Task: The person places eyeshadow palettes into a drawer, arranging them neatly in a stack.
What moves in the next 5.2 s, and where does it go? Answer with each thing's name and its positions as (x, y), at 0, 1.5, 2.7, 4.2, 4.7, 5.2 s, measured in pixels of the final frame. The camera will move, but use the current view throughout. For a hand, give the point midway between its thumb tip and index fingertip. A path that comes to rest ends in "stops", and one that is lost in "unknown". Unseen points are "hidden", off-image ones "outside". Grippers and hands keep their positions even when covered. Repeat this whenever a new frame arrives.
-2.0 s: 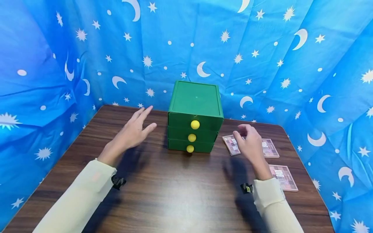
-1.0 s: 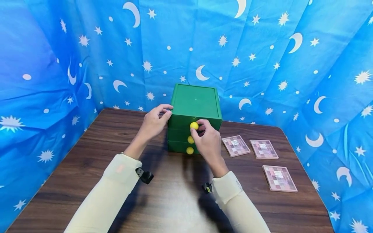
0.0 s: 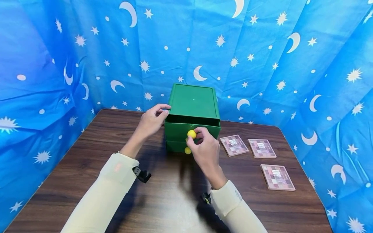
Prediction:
green drawer with yellow knob: (192, 130) (190, 147) stops
pink square eyeshadow palette: (277, 177) (277, 177) (274, 176) (197, 142) stops
right hand: (184, 133) (224, 157) (260, 165) (191, 132) (225, 130) (222, 142)

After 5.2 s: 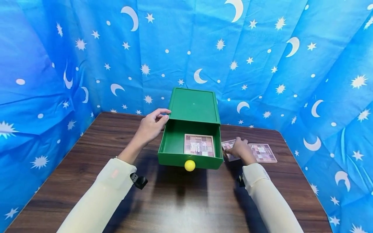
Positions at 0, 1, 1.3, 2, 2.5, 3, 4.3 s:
pink square eyeshadow palette: (233, 150) (234, 135) (235, 118) (203, 134) (201, 143) stops
pink square eyeshadow palette: (262, 153) (262, 153) (262, 153) (262, 153) (262, 153) (262, 153) (256, 145)
right hand: (223, 144) (224, 135) (226, 120) (196, 136) (206, 125) (231, 117) (246, 143)

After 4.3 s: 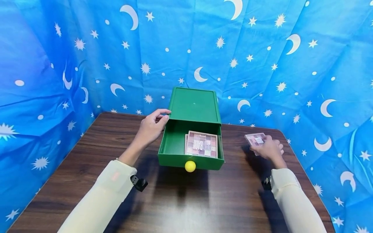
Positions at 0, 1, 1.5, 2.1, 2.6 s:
pink square eyeshadow palette: (258, 142) (212, 132) (202, 138) stops
right hand: (248, 141) (205, 136) (196, 134) (191, 148) (181, 160)

